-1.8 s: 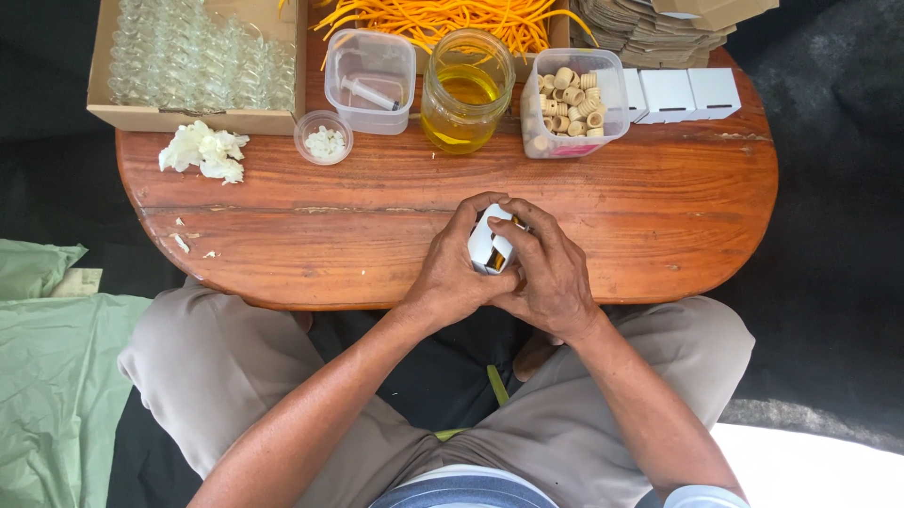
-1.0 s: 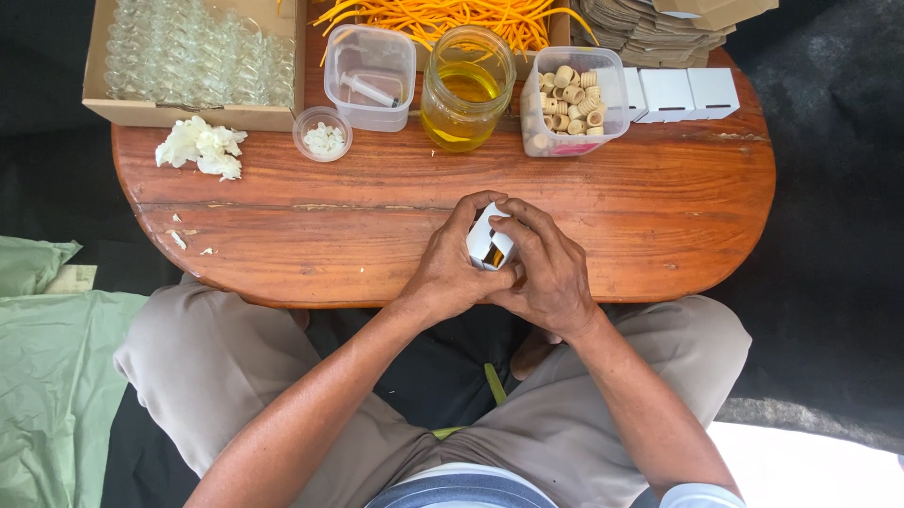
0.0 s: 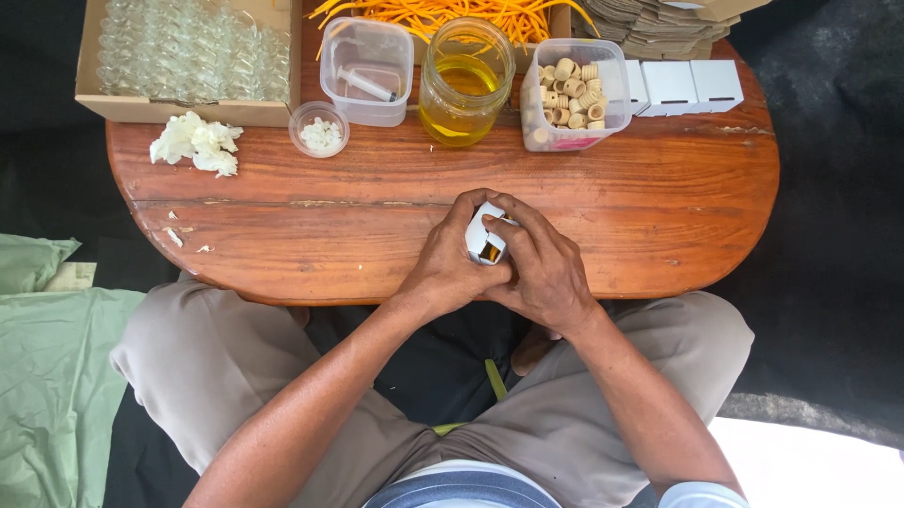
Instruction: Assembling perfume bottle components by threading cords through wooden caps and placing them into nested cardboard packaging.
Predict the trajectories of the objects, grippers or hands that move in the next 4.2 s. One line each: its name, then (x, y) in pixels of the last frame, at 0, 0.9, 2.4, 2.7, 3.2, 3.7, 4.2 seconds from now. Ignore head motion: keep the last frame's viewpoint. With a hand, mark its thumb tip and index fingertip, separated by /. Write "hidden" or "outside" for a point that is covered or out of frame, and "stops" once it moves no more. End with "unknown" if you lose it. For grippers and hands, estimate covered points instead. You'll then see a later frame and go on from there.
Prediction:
left hand: (504, 269)/(495, 197) (495, 242)/(492, 179) (483, 218)/(483, 202) (489, 225)/(486, 201) (499, 222)/(485, 199) (488, 208)/(497, 210) (489, 211)/(488, 201)
right hand: (468, 270)/(484, 219) (465, 264)/(497, 190) (490, 237)/(508, 172) (505, 216)/(494, 201) (525, 205)/(498, 210) (513, 208)/(495, 192) (509, 209)/(504, 184)

